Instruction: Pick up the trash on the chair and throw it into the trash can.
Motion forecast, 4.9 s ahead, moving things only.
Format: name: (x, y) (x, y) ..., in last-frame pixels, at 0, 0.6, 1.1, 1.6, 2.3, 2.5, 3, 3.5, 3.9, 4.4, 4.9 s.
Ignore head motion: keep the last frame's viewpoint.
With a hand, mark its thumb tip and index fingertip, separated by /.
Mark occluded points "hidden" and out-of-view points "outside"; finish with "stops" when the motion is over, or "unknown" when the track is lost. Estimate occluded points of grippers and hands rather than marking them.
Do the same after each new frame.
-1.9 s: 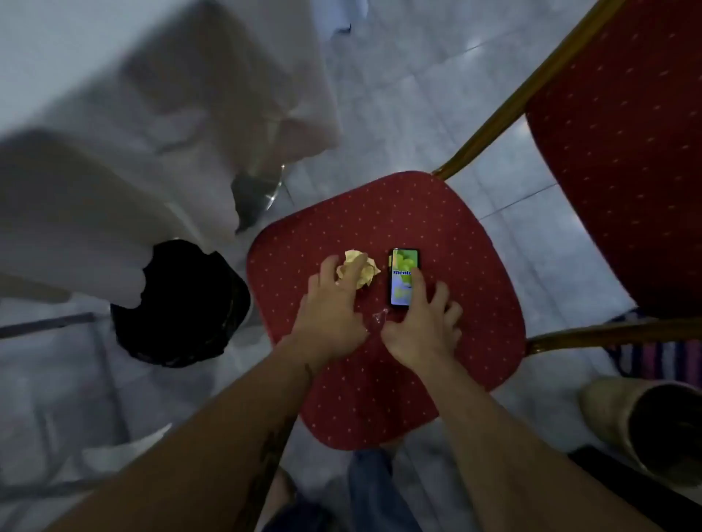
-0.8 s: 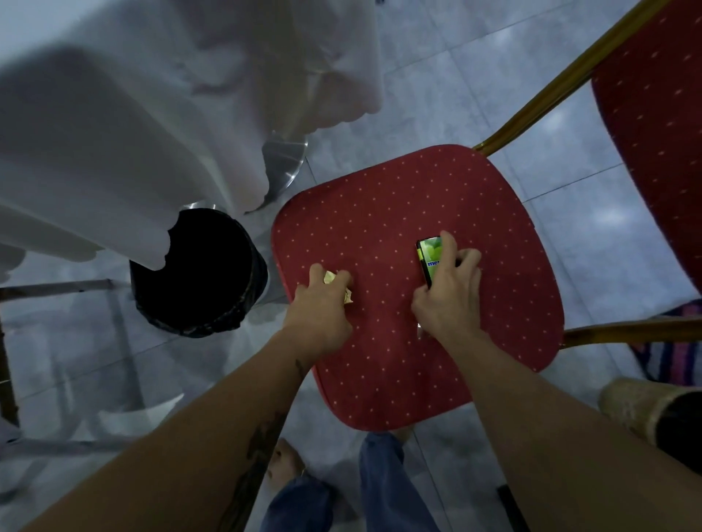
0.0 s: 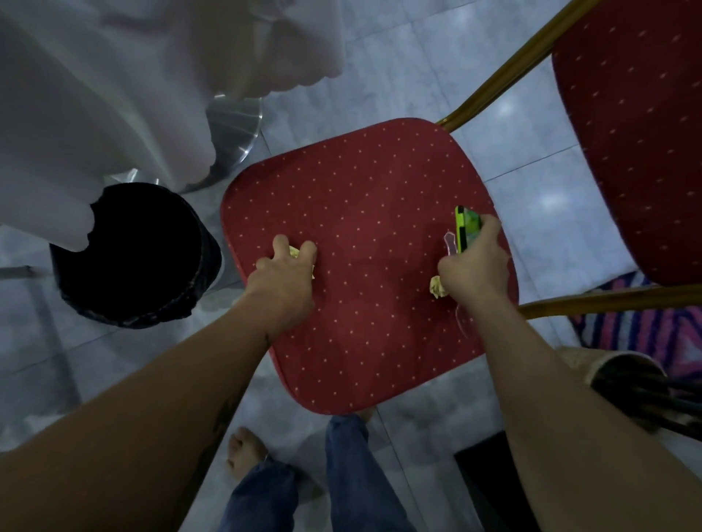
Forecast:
crumpled yellow paper: (297, 259) (300, 262) (270, 283) (61, 317) hidden hidden hidden hidden hidden hidden hidden
small green box: (467, 228) (411, 262) (382, 273) (175, 248) (154, 245) stops
left hand: (302, 291)/(307, 253) (303, 294)/(307, 260) (276, 298)/(284, 270) (86, 327)/(66, 329) (10, 327)/outside outside outside outside outside outside outside
right hand: (450, 257)/(477, 221) (405, 286)/(426, 250) (381, 304)/(392, 257) (127, 288)/(120, 268) (69, 272)/(100, 265) outside outside outside outside outside outside

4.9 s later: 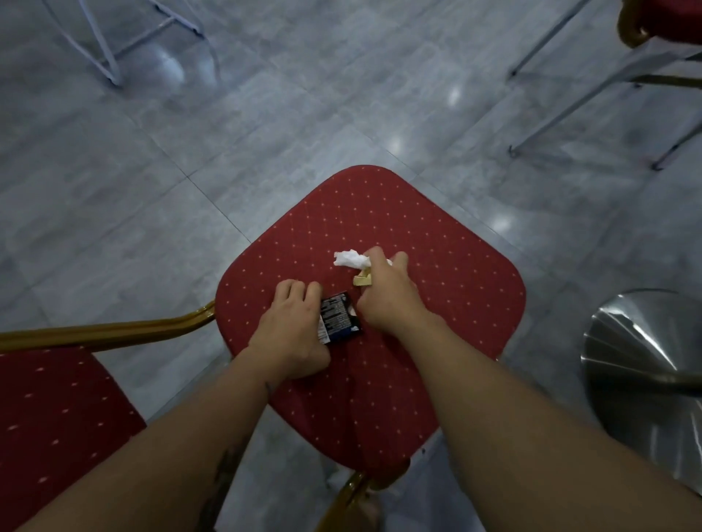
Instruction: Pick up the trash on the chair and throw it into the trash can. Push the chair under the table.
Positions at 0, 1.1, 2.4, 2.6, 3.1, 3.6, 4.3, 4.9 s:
silver and black foil packet: (336, 318) outside hidden hidden hidden hidden hidden hidden
twisted white tissue: (354, 260) outside hidden hidden hidden hidden hidden hidden
crumpled yellow paper: (364, 277) outside hidden hidden hidden hidden hidden hidden
red chair with gold frame: (367, 335) (367, 335) (367, 335) (327, 308) (318, 327) (435, 326) (591, 303) (679, 249)
left hand: (327, 348)/(320, 297) outside unknown
right hand: (367, 297)/(364, 263) outside unknown

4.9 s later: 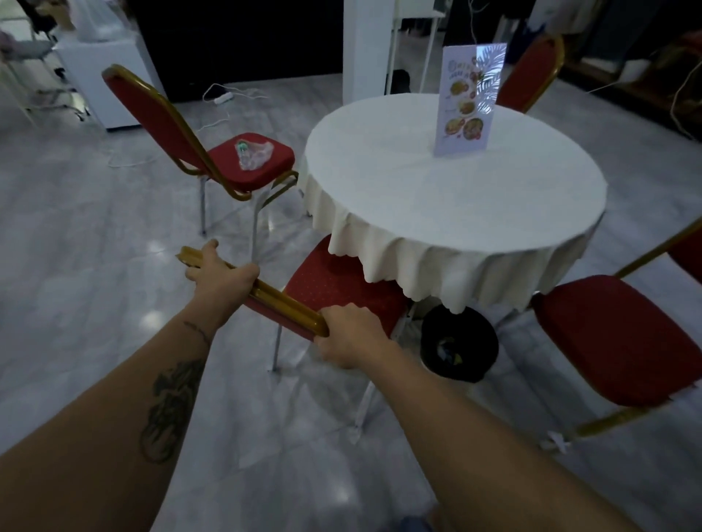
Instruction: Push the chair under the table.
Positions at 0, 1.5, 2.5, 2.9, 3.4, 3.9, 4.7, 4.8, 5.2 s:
red chair with gold frame: (622, 337) (622, 337) (669, 316) (599, 308) (595, 322) (579, 309) (564, 270) (562, 268) (548, 261)
red chair with gold frame: (329, 294) (355, 307) stops
left hand: (254, 268)/(218, 242) outside outside outside outside outside outside outside outside
right hand: (314, 336)/(320, 330) outside outside outside outside outside outside outside outside

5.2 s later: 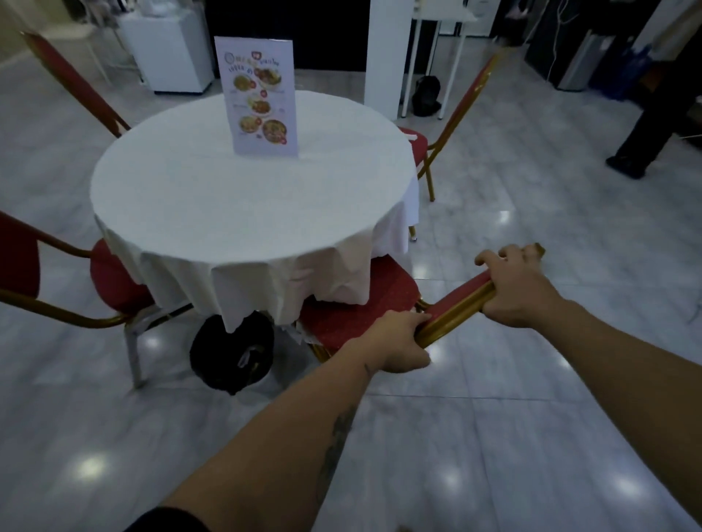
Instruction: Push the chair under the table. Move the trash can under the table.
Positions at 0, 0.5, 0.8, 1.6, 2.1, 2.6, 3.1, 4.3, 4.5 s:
red chair with gold frame: (378, 302) (379, 295) (379, 292) (398, 314) (398, 314) (398, 314) (398, 314) hidden hidden
black lined trash can: (231, 351) (231, 351) (231, 351) (231, 351) (231, 351) (239, 347) (172, 362) outside outside
left hand: (426, 357)/(434, 318) (434, 332)/(440, 305) (430, 327)/(443, 295) (225, 307)/(235, 303) (178, 351)/(183, 346) (208, 365)/(202, 368) (129, 395)/(129, 402) outside outside
right hand: (482, 308)/(477, 266) (481, 284)/(477, 249) (482, 277)/(479, 247) (279, 290)/(272, 278) (231, 339)/(230, 336) (264, 357)/(269, 357) (205, 360)/(207, 356) outside outside

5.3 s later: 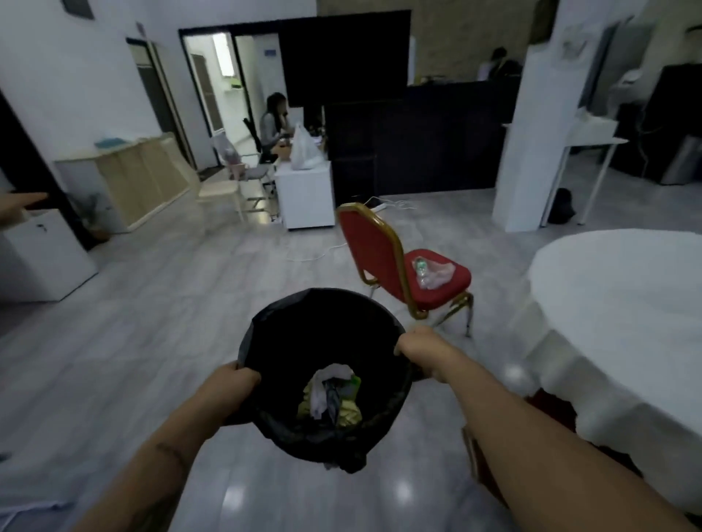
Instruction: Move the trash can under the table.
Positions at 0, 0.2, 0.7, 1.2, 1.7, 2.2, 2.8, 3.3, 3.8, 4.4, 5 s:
black lined trash can: (327, 376) (343, 326) (326, 269) (290, 218) (307, 183) (350, 166) (434, 155) (494, 170) (532, 221) (551, 296) (557, 317)
left hand: (255, 382)/(261, 376) (286, 321)/(291, 317) (285, 257)/(291, 257) (260, 215)/(268, 209) (281, 179)/(287, 179) (332, 161)/(339, 161) (418, 147)/(427, 146) (487, 154)/(496, 155) (539, 199)/(544, 203) (562, 275)/(563, 283) (568, 291)/(575, 302)
right hand: (402, 352)/(398, 348) (408, 307)/(406, 307) (376, 263)/(378, 257) (324, 219)/(327, 215) (332, 185)/(333, 182) (367, 168)/(369, 166) (440, 162)/(446, 158) (484, 178)/(490, 180) (513, 222)/(520, 230) (534, 295)/(537, 293) (541, 314)/(540, 318)

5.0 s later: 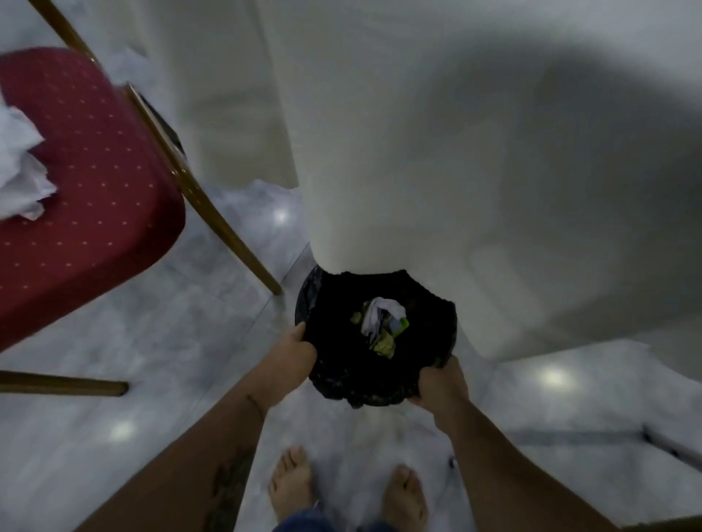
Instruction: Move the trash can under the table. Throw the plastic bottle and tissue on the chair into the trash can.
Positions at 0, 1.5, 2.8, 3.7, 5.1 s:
clear plastic bottle with green label: hidden outside (414, 338) hidden hidden
translucent plastic bag: hidden outside (363, 346) (385, 324) (385, 324)
crumpled white tissue: (22, 165) (22, 165) (22, 165) (22, 165) outside
left hand: (310, 355)/(322, 323) outside (342, 346)/(331, 330) (244, 499)/(266, 459) outside
right hand: (416, 363)/(416, 359) outside (420, 353)/(435, 354) outside outside

